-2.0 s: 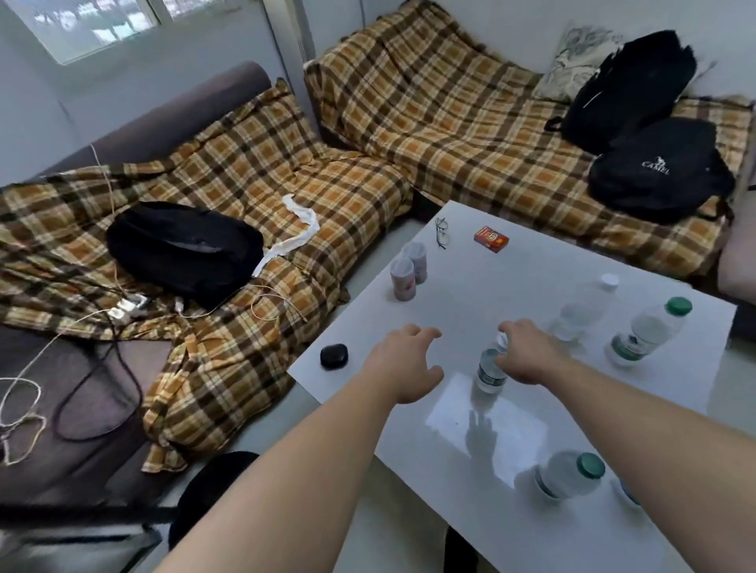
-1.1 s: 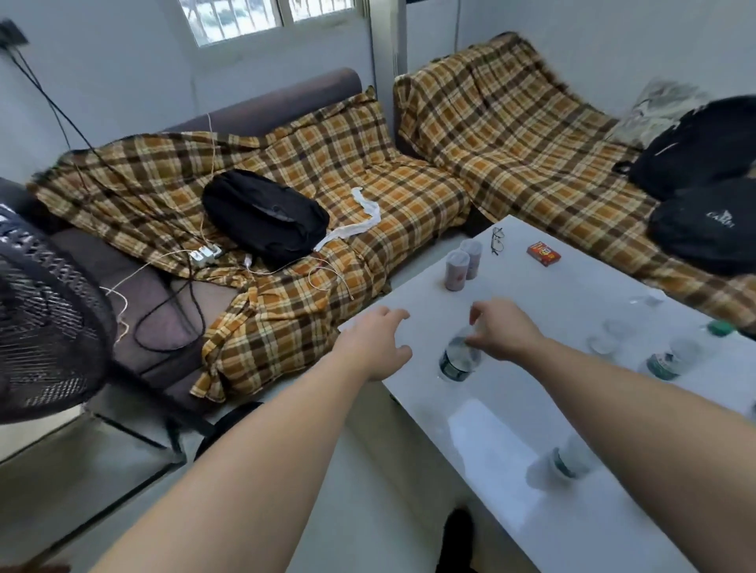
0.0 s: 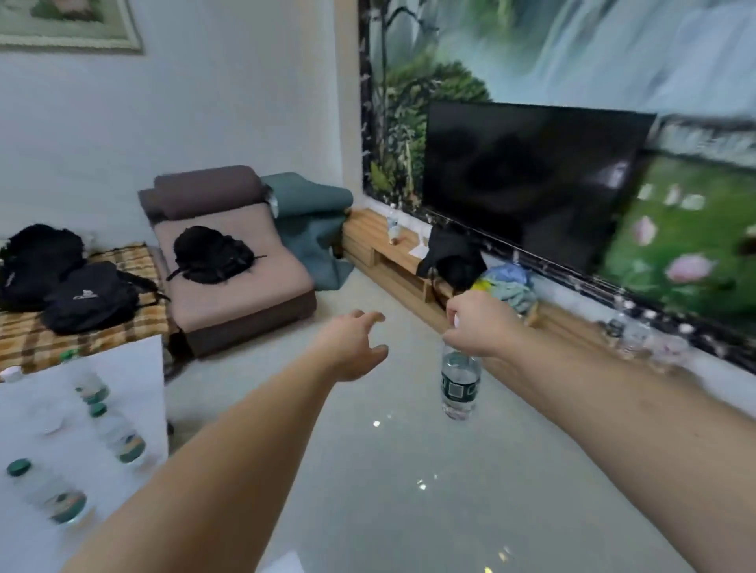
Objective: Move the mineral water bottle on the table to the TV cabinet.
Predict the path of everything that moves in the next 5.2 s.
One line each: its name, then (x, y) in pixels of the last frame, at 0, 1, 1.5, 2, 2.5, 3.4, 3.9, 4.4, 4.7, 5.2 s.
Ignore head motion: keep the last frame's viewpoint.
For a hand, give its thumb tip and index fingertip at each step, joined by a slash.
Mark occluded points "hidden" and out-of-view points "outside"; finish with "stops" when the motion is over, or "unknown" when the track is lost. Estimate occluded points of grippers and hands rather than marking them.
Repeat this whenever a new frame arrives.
clear water bottle with white-green cap and dark green label: (459, 378) (693, 381) (711, 353) (687, 349) (652, 349) stops
left hand: (389, 345)/(384, 313) (636, 314)/(641, 298) (665, 302)/(667, 292) (658, 300)/(656, 294) (647, 312)/(643, 309) (630, 250)/(619, 242) (612, 261)/(587, 250) (722, 436)/(672, 421) outside outside
right hand: (448, 332)/(454, 328) (718, 345)/(724, 345) (725, 323)/(727, 324) (699, 326)/(693, 323) (665, 330)/(659, 330) (651, 259)/(643, 252) (610, 260)/(591, 253) (654, 389)/(612, 373) outside/(672, 562) outside

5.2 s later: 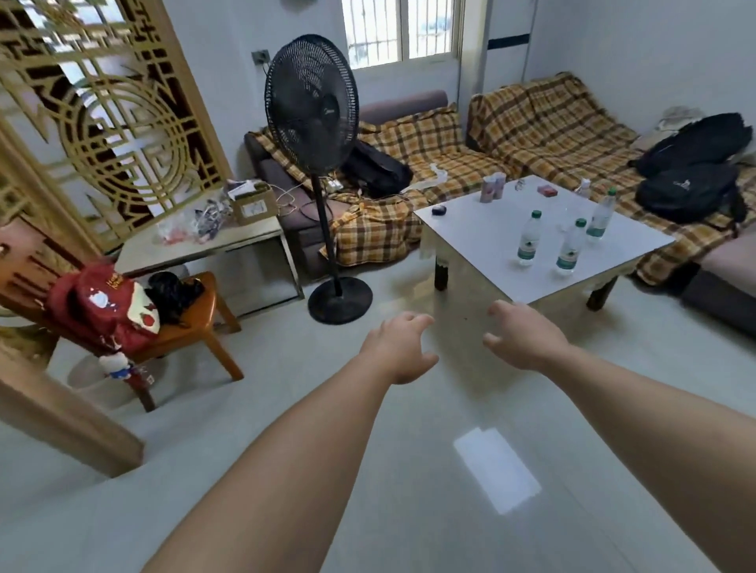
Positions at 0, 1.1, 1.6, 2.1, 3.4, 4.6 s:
green-capped water bottle with green-white label: (529, 239) (529, 239) (525, 239) (529, 228) (550, 350) outside
left hand: (435, 348)/(432, 316) (505, 189)/(507, 180) (512, 198)/(511, 194) (506, 180)/(506, 176) (568, 265)/(610, 268) outside
right hand: (483, 332)/(489, 310) (533, 197)/(538, 192) (531, 218)/(529, 217) (532, 206)/(532, 205) (579, 311)/(588, 315) outside

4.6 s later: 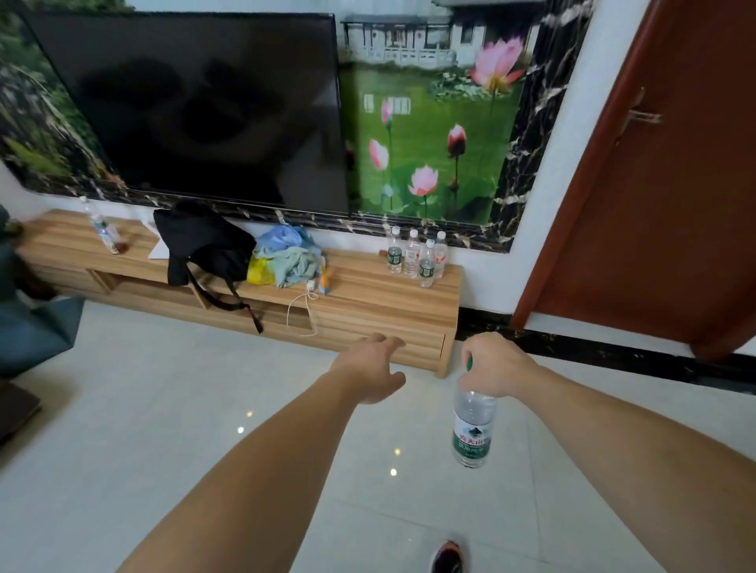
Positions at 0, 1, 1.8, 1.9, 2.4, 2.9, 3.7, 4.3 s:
green-capped water bottle with green-white label: (474, 419) (420, 251) (409, 260) (409, 259) (419, 251) (431, 240) (431, 240) hidden
left hand: (400, 371)/(400, 337) (384, 235)/(384, 226) (394, 240)/(389, 234) (392, 241)/(386, 236) (384, 238)/(375, 230) (356, 219)/(335, 204) (453, 340)/(410, 330) outside
right hand: (473, 380)/(479, 373) (426, 241)/(423, 237) (413, 251)/(410, 252) (412, 251)/(409, 250) (407, 241)/(402, 231) (381, 209)/(371, 202) (443, 308)/(406, 300) (550, 506)/(485, 501)

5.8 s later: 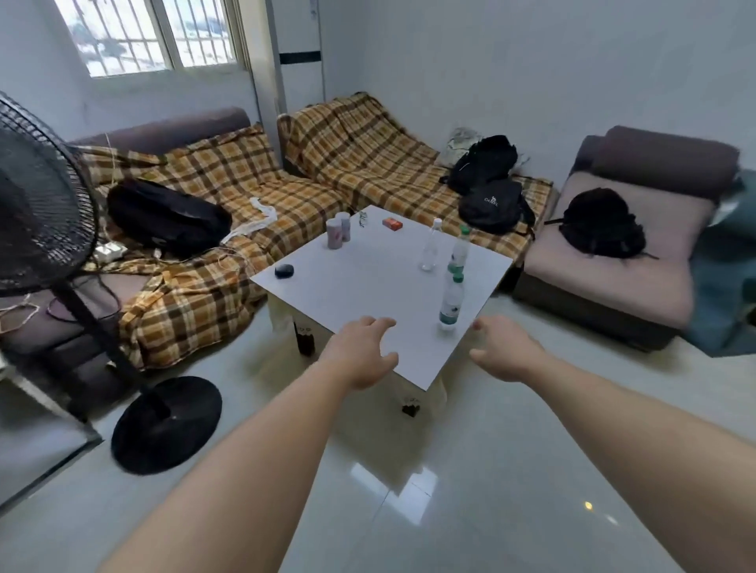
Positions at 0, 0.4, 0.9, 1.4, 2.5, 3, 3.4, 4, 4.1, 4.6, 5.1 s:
green-capped water bottle with green-white label: (451, 301) (451, 301) (451, 301) (445, 302) (592, 449) outside outside outside outside hidden outside
left hand: (396, 348)/(393, 316) (404, 267)/(405, 249) (425, 248)/(427, 238) (407, 255)/(412, 252) (577, 349)/(610, 342) outside outside outside outside outside unknown
right hand: (476, 351)/(470, 327) (460, 284)/(462, 270) (454, 266)/(459, 261) (451, 283)/(452, 283) (615, 396)/(624, 402) outside outside outside outside unknown

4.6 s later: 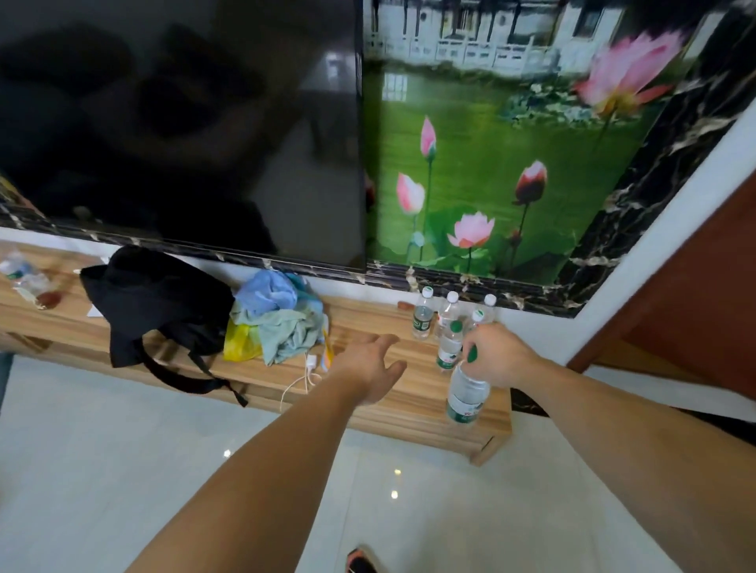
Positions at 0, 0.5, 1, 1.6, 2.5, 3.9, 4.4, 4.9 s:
green-capped water bottle with green-white label: (468, 389) (440, 330) (424, 325) (413, 329) (418, 333) (418, 333) (418, 333) hidden
left hand: (404, 359)/(395, 335) (400, 295)/(391, 283) (401, 285)/(395, 277) (391, 299)/(386, 292) (416, 314)/(411, 307) (415, 183)/(408, 169) (432, 217)/(408, 199) outside
right hand: (470, 366)/(468, 365) (439, 306)/(442, 306) (426, 308)/(425, 304) (419, 316)/(416, 313) (453, 329)/(449, 324) (437, 194)/(434, 188) (435, 224)/(423, 214) outside/(258, 556)

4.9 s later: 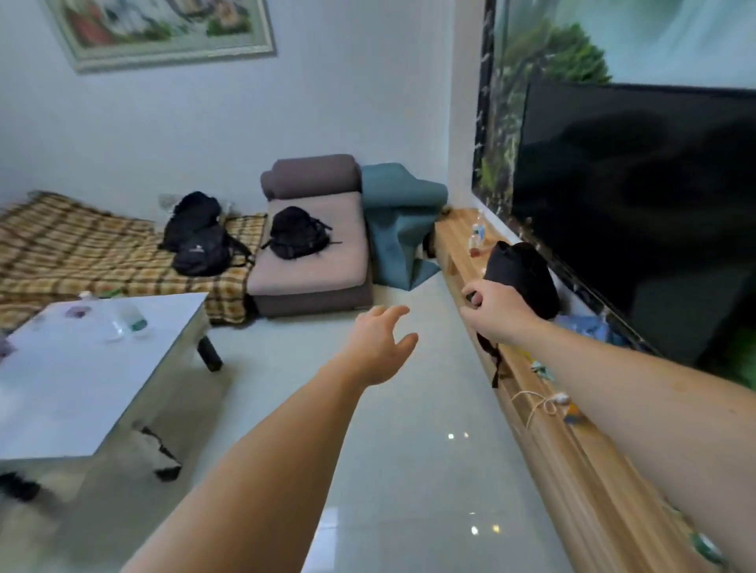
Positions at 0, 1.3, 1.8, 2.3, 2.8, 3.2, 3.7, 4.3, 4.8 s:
green-capped water bottle with green-white label: (129, 313) (129, 313) (129, 313) (129, 313) (129, 313) (129, 313) (133, 307) (170, 265) (264, 287)
left hand: (414, 332)/(405, 306) outside outside (51, 297)/(47, 292) (74, 289)/(69, 289) (74, 297)/(69, 300) (88, 296)/(84, 300) (125, 258)/(125, 259) (230, 258)/(240, 257)
right hand: (463, 309)/(462, 293) (32, 365)/(39, 352) (45, 324)/(55, 312) (112, 279)/(118, 274) (111, 280)/(111, 278) (107, 284)/(106, 284) (121, 285)/(119, 289) (161, 246)/(161, 247) (255, 264)/(258, 264)

